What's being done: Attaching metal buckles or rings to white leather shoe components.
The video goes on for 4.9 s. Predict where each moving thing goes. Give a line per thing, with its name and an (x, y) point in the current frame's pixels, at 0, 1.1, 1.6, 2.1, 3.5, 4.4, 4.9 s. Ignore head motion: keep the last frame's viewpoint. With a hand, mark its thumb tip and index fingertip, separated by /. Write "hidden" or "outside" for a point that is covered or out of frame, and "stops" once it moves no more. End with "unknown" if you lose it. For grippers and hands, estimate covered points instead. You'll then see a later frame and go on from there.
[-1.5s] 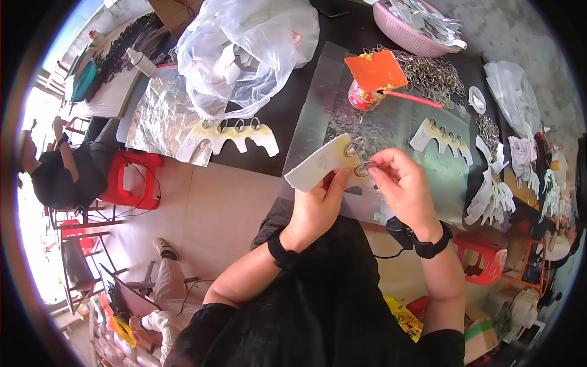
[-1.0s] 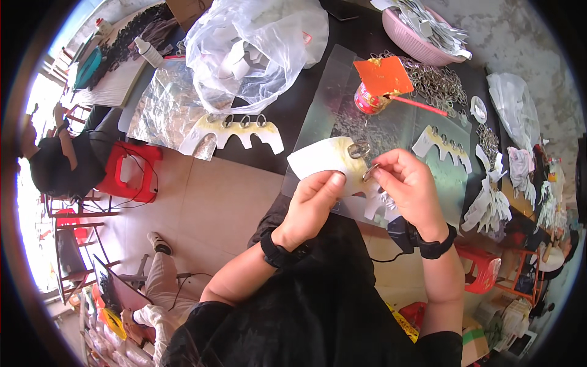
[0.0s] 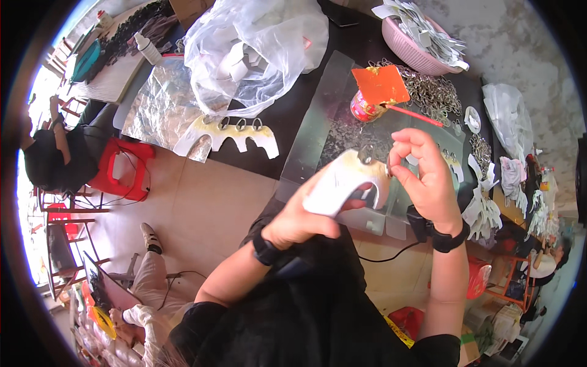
white scalloped leather shoe piece: (356, 176) (352, 195) (351, 179) (351, 171) (356, 165) stops
oval metal ring: (389, 169) (362, 179) (350, 181) (353, 181) (357, 181) (347, 178) (349, 179)
left hand: (337, 227)/(352, 158) (357, 168)/(357, 174) (355, 187)/(345, 183) (356, 189)/(346, 184) (350, 187)/(342, 185) (346, 182)/(334, 182) (350, 184)/(336, 184)
right hand: (393, 172)/(394, 139) (371, 191)/(374, 194) (366, 193)/(366, 190) (362, 191)/(365, 171) (360, 188)/(372, 161) (359, 176)/(365, 173) (358, 178)/(366, 175)

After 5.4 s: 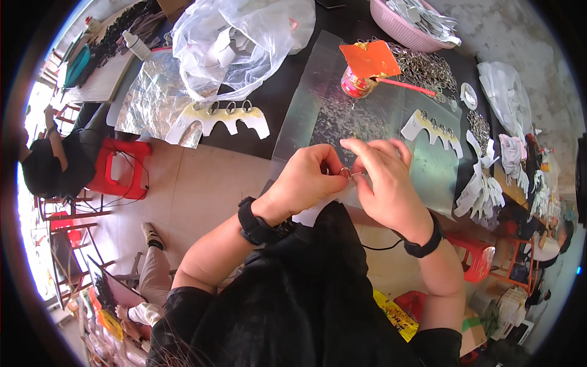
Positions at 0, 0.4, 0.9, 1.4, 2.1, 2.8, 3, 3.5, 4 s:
white scalloped leather shoe piece: (341, 188) (345, 185) (364, 165) (353, 160) (359, 166) (363, 193) (362, 191) (371, 185) (366, 181)
oval metal ring: (347, 172) (362, 162) (369, 156) (360, 149) (370, 155) (364, 177) (363, 176) (375, 170) (370, 171)
left hand: (346, 179)/(334, 176) (345, 162)/(348, 136) (362, 169)/(355, 158) (348, 161)/(348, 150) (360, 165)/(352, 157) (353, 178)/(355, 172) (351, 181)/(352, 177) (361, 180)/(358, 178) (349, 172)/(336, 156)
right hand: (361, 174)/(345, 146) (367, 173)/(367, 149) (374, 165)/(380, 143) (364, 160)/(371, 135) (372, 166)/(386, 142) (365, 190)/(385, 172) (365, 186)/(383, 169) (379, 179)/(393, 159) (371, 183)/(385, 168)

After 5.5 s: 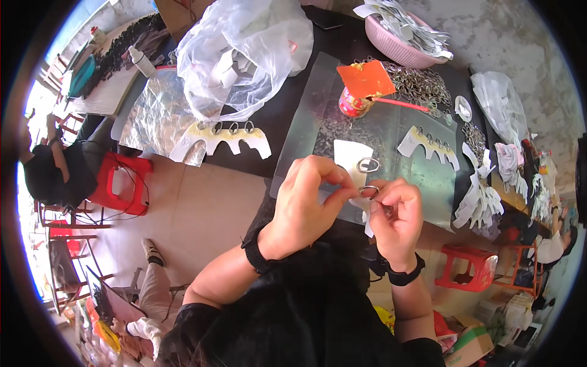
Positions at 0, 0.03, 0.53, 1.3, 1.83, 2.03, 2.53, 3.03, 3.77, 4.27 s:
white scalloped leather shoe piece: (360, 183) (360, 183) (356, 186) (352, 196) (354, 228) (358, 230) (346, 212) (335, 218) (367, 230) (360, 165)
oval metal ring: (369, 192) (369, 192) (369, 196) (363, 198) (360, 222) (364, 218) (351, 198) (345, 199) (374, 213) (363, 157)
left hand: (349, 191)/(336, 175) (349, 191)/(336, 175) (350, 195)/(331, 172) (342, 192)/(331, 182) (339, 218)/(348, 168) (343, 217)/(354, 184) (336, 198)/(335, 176) (332, 200)/(330, 164) (361, 212)/(352, 187) (354, 157)/(356, 140)
right hand: (370, 205)/(383, 199) (370, 205)/(383, 199) (370, 207)/(387, 202) (367, 212)/(381, 209) (371, 229)/(380, 226) (372, 222)/(383, 217) (361, 204)/(365, 199) (353, 211)/(357, 204) (382, 219)/(388, 213) (366, 161)/(367, 151)

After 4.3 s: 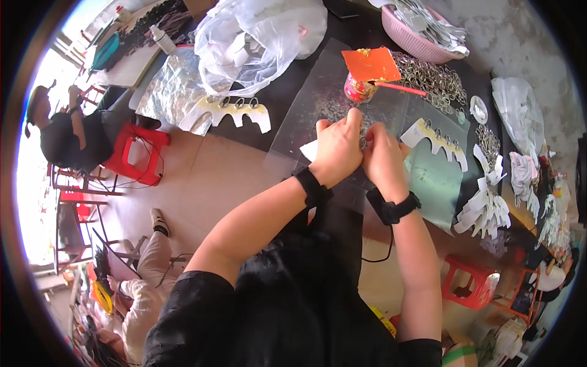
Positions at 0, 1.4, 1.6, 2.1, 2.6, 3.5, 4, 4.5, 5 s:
white scalloped leather shoe piece: (360, 150) (357, 157) (355, 156) (354, 155) (353, 159) stops
left hand: (354, 141)/(357, 123) (351, 144)/(347, 116) (349, 145)/(350, 121) (345, 145)/(348, 119) (349, 147)/(359, 137) (348, 151)/(357, 145) stops
right hand: (368, 147)/(369, 137) (372, 158)/(359, 147) (372, 158)/(360, 147) (367, 158)/(358, 149) (365, 157)/(356, 149) (361, 159)/(361, 152) (360, 157)/(362, 154) (368, 156)/(362, 152) (369, 158)/(360, 151)

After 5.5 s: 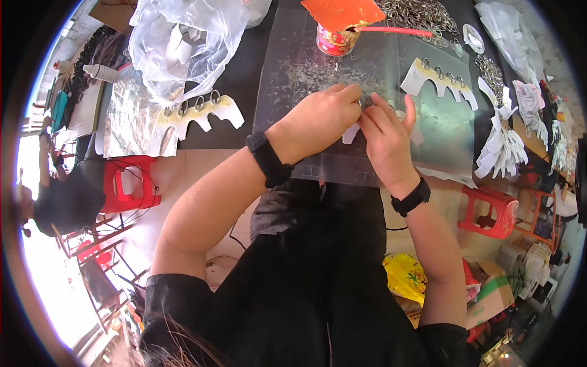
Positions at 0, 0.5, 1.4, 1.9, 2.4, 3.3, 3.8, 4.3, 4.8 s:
white scalloped leather shoe piece: (352, 129) (351, 130) (349, 127) (352, 128) (351, 125) (357, 122) (357, 121) (345, 118) (355, 121)
left hand: (343, 117)/(347, 114) (340, 119)/(348, 115) (328, 133)/(340, 121) (348, 158)/(350, 121) (357, 165)/(354, 125) (359, 166)/(356, 128) (357, 166)/(354, 128) (355, 171)/(353, 129) (356, 172)/(354, 128)
right hand: (365, 123)/(360, 115) (372, 127)/(362, 120) (369, 128)/(362, 125) (370, 130)/(362, 126) (374, 130)/(367, 122) (390, 121)/(375, 105) (381, 123)/(365, 105) (362, 106)/(349, 89) (372, 99)/(360, 79)

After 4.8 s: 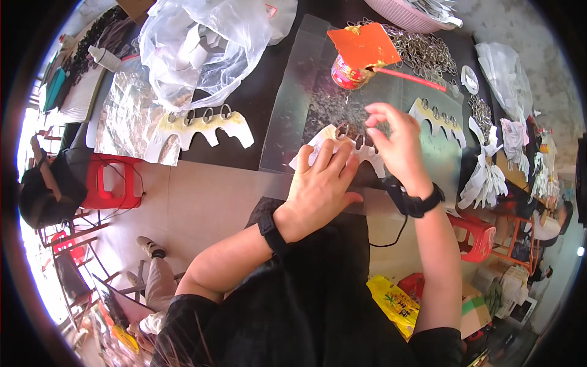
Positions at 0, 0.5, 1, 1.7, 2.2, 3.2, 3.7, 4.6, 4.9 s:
white scalloped leather shoe piece: (356, 152) (354, 153) (346, 152) (356, 152) (356, 151) (358, 151) (357, 151) (344, 147) (352, 140)
oval metal ring: (360, 141) (360, 141) (360, 141) (360, 141) (360, 141) (360, 141) (360, 141) (360, 140) (370, 133)
left hand: (351, 199)/(355, 160) (352, 196)/(352, 158) (349, 194)/(350, 157) (353, 197)/(353, 159) (354, 194)/(356, 159) (354, 198)/(355, 157) (355, 195)/(356, 157) (353, 196)/(356, 166) (340, 202)/(353, 181)
right hand: (373, 133)/(366, 114) (375, 167)/(365, 147) (359, 157)/(349, 134) (382, 158)/(375, 134) (380, 160)/(370, 141) (391, 165)/(383, 138) (384, 157)/(381, 128) (350, 144)/(357, 132) (363, 134)/(367, 126)

